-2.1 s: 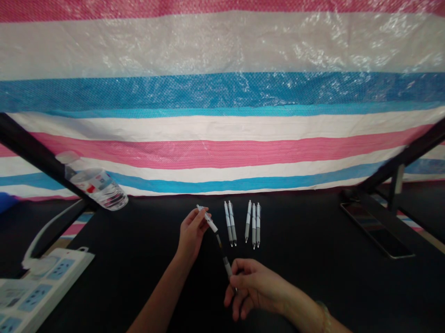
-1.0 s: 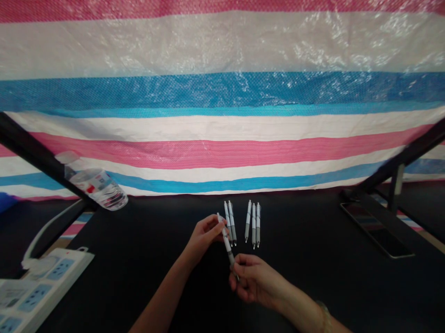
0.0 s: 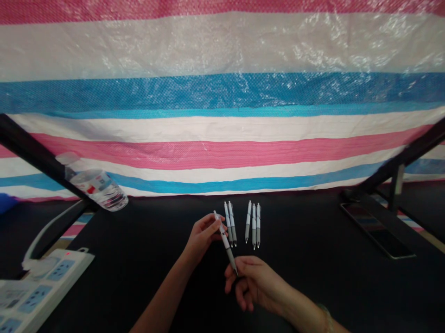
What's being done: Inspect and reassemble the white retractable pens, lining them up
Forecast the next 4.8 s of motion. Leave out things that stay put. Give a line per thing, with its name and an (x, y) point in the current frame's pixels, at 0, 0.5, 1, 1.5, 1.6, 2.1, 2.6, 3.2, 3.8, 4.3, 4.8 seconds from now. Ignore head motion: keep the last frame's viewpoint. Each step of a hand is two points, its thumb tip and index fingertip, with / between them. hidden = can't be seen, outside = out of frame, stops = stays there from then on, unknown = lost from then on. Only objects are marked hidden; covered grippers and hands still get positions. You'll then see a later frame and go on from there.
white retractable pen with grey grip: (225, 241) (225, 241) (226, 242) (225, 238) (225, 238) (224, 237) (223, 237) (223, 238) (224, 225) stops
left hand: (222, 221)/(224, 221) (222, 220)/(223, 220) (223, 221)/(225, 222) (227, 224)/(225, 210) (227, 223)/(220, 206) (225, 222)/(216, 208) (224, 222)/(215, 208) (223, 221)/(215, 209) (220, 218)/(215, 207) (220, 218)/(220, 213) (218, 218)/(218, 214)
right hand: (233, 258)/(230, 272) (233, 256)/(229, 269) (233, 260)/(233, 275) (231, 256)/(230, 268) (231, 255)/(231, 266) (232, 256)/(231, 266) (235, 262)/(230, 265) (235, 265)/(229, 266) (235, 267)/(229, 267) (247, 257)/(235, 251) (241, 251)/(238, 253)

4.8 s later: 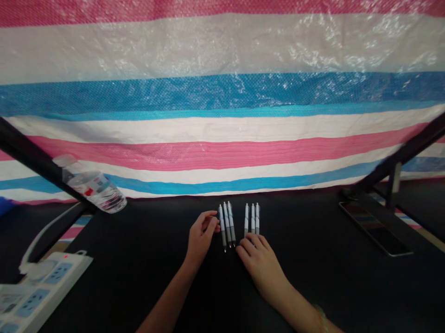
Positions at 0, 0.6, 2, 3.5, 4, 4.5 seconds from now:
white retractable pen with grey grip: (246, 225) (257, 237) (224, 244) stops
right hand: (241, 251)/(237, 253) (263, 247)/(256, 245) (232, 257)/(221, 270) (233, 256)/(227, 271) (231, 261)/(228, 271) (230, 267)/(227, 270)

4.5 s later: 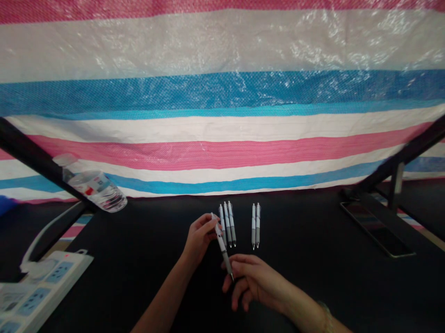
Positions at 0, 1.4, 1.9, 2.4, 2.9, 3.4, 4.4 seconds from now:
left hand: (219, 220)/(219, 221) (204, 212)/(204, 212) (204, 212)/(204, 213) (219, 223)/(215, 226) stops
right hand: (230, 267)/(227, 270) (228, 288)/(233, 279) (229, 287)/(233, 277) (229, 275)/(234, 273) (229, 271)/(230, 271) (229, 272)/(231, 271) (231, 266)/(230, 274)

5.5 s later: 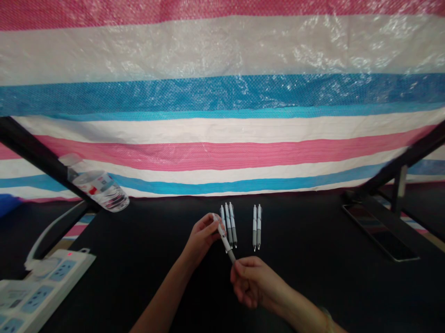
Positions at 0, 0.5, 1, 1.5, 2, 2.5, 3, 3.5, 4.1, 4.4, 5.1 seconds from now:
white retractable pen with grey grip: (227, 244) (223, 240) (224, 241) (222, 240) (221, 238) (221, 240) (220, 240) (220, 239) (220, 231) stops
left hand: (221, 222)/(221, 223) (223, 222)/(221, 209) (223, 224)/(217, 213) (222, 221)/(216, 211) (221, 220)/(214, 209) (220, 219)/(214, 211) (220, 219)/(214, 210) (219, 219)/(212, 211) (217, 218)/(210, 204) (218, 220)/(216, 211) (223, 245)/(232, 225)
right hand: (233, 260)/(231, 281) (230, 261)/(225, 270) (229, 265)/(225, 270) (232, 274)/(226, 271) (235, 277)/(227, 271) stops

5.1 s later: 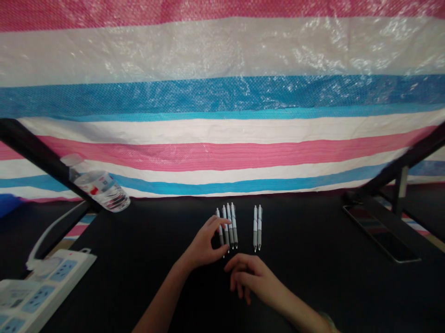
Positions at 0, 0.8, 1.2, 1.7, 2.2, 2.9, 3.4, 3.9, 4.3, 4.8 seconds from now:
white retractable pen with grey grip: (255, 228) (255, 228) (255, 228) (255, 229) (244, 238) (225, 242) (226, 246) (221, 249) stops
left hand: (224, 245)/(232, 225) (230, 238)/(236, 230) (230, 239)/(236, 236) (227, 236)/(233, 234) (220, 220)/(221, 216) (220, 224)/(222, 227) (223, 229)/(217, 234) (222, 224)/(219, 230) stops
right hand: (235, 280)/(226, 274) (258, 249)/(247, 235) (253, 248)/(245, 243) (246, 248)/(241, 248) (259, 247)/(263, 251) (235, 259)/(225, 265) (230, 262)/(231, 281) (230, 265)/(227, 278) (229, 269)/(226, 282) (229, 275)/(228, 278)

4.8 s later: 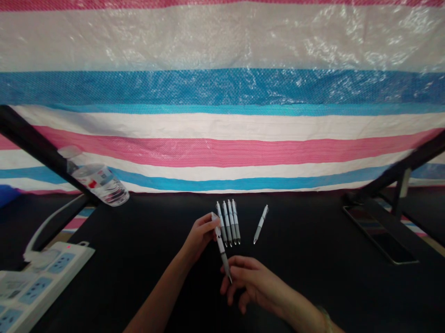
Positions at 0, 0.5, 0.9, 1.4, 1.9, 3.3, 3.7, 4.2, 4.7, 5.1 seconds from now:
left hand: (222, 221)/(218, 227) (222, 221)/(218, 227) (222, 222)/(217, 227) (222, 222)/(218, 228) (222, 221)/(218, 227) (211, 214)/(208, 221) (222, 222)/(219, 230) (223, 221)/(219, 229) (221, 221)/(220, 230) (218, 219)/(219, 227)
right hand: (228, 272)/(227, 275) (230, 270)/(226, 274) (229, 271)/(223, 276) (228, 279)/(232, 274) (230, 273)/(226, 275) (227, 286)/(232, 281) (226, 278)/(233, 275) (228, 274)/(236, 273) (234, 257)/(228, 275) (234, 255)/(229, 269)

